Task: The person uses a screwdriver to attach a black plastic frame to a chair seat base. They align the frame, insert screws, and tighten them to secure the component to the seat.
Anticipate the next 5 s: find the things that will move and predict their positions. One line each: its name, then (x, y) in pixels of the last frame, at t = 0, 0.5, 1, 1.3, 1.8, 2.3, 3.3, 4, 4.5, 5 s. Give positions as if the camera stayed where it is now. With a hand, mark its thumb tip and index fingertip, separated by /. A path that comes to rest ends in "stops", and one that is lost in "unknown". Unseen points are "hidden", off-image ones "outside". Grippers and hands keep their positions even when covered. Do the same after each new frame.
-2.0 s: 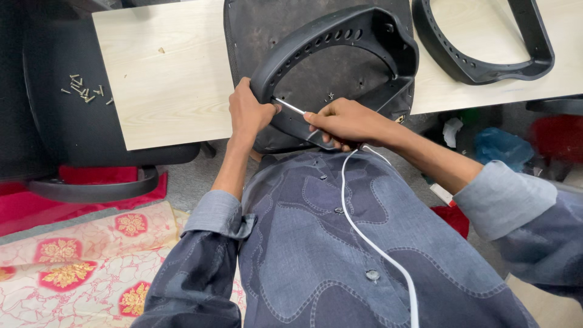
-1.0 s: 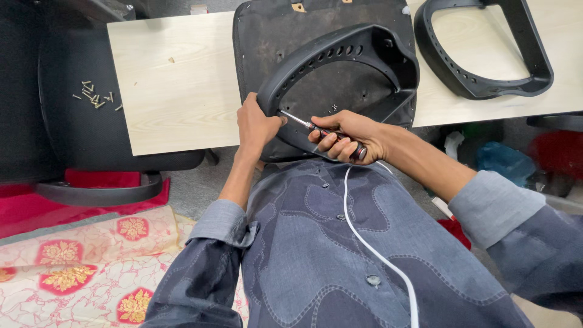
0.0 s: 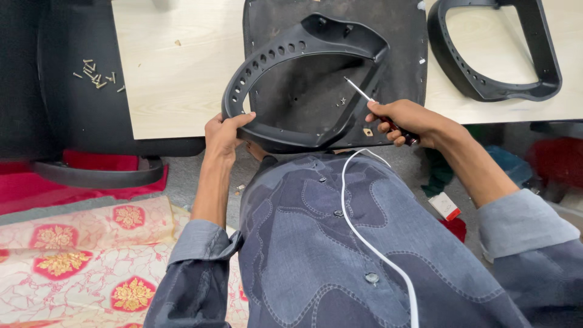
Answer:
black plastic armrest frame: (305, 84) (249, 79) (232, 78) (232, 74) (235, 73) (219, 57) stops
screwdriver with black and red handle: (379, 109) (320, 104) (304, 104) (302, 110) (305, 110) (332, 124) (404, 159) (480, 143) (520, 105) (553, 81)
left hand: (250, 115)/(244, 112) (224, 142)/(215, 140) (222, 142)/(210, 139) (223, 136)/(216, 134) (210, 140)/(220, 137) (238, 100)/(248, 98) (354, 135)/(352, 138) (433, 107)/(426, 111) (441, 86)/(434, 90) (474, 70)/(459, 78)
right hand: (371, 103)/(372, 124) (311, 111)/(327, 123) (296, 114)/(315, 124) (295, 119)/(313, 129) (297, 121)/(316, 129) (328, 131)/(341, 141) (393, 159)/(398, 175) (469, 146)/(467, 158) (511, 104)/(500, 112) (540, 82)/(530, 89)

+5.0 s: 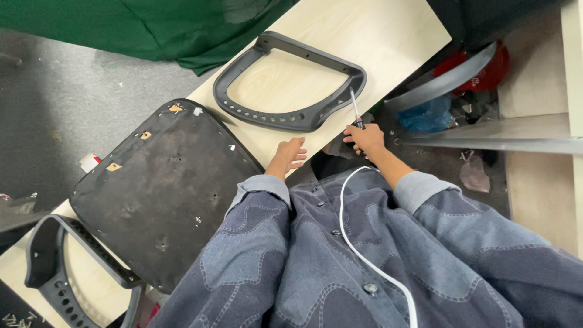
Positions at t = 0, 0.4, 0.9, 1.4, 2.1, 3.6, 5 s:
black plastic armrest frame: (290, 82) (279, 86) (276, 90) (286, 83) (264, 90) (194, 205) (192, 212)
screwdriver with black and red handle: (358, 120) (359, 94) (366, 82) (370, 82) (359, 94) (275, 153) (271, 163)
left hand: (301, 140)/(301, 145) (298, 114)/(302, 122) (304, 130)/(307, 133) (301, 129)/(305, 133) (284, 137)/(281, 137) (244, 220)/(240, 218) (218, 212)/(218, 214)
right hand: (348, 129)/(347, 134) (351, 105)/(353, 110) (360, 93)/(363, 97) (358, 85)/(363, 101) (344, 106)/(353, 105) (268, 165)/(274, 165) (270, 176)/(275, 175)

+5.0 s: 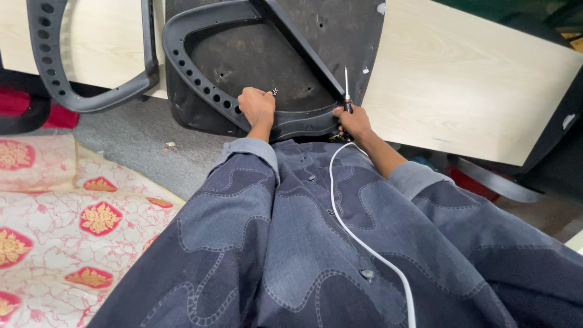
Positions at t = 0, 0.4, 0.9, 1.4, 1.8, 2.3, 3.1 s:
screwdriver with black and red handle: (347, 102) (345, 107) (333, 92) (323, 109) (325, 106) (326, 107) (321, 114)
small metal screw: hidden hidden (265, 81) (277, 87) (279, 86) (278, 88) (274, 91)
left hand: (270, 94)/(266, 95) (268, 98)/(263, 98) (270, 85)/(272, 90) (268, 85)/(270, 84) (276, 86)/(277, 86) (274, 88)/(276, 87) (273, 90)/(275, 91)
right hand: (335, 111)/(337, 114) (333, 114)/(333, 117) (325, 96)/(325, 108) (318, 114)/(322, 118) (321, 112)/(323, 118) (321, 114)/(324, 112) (320, 118)/(317, 117)

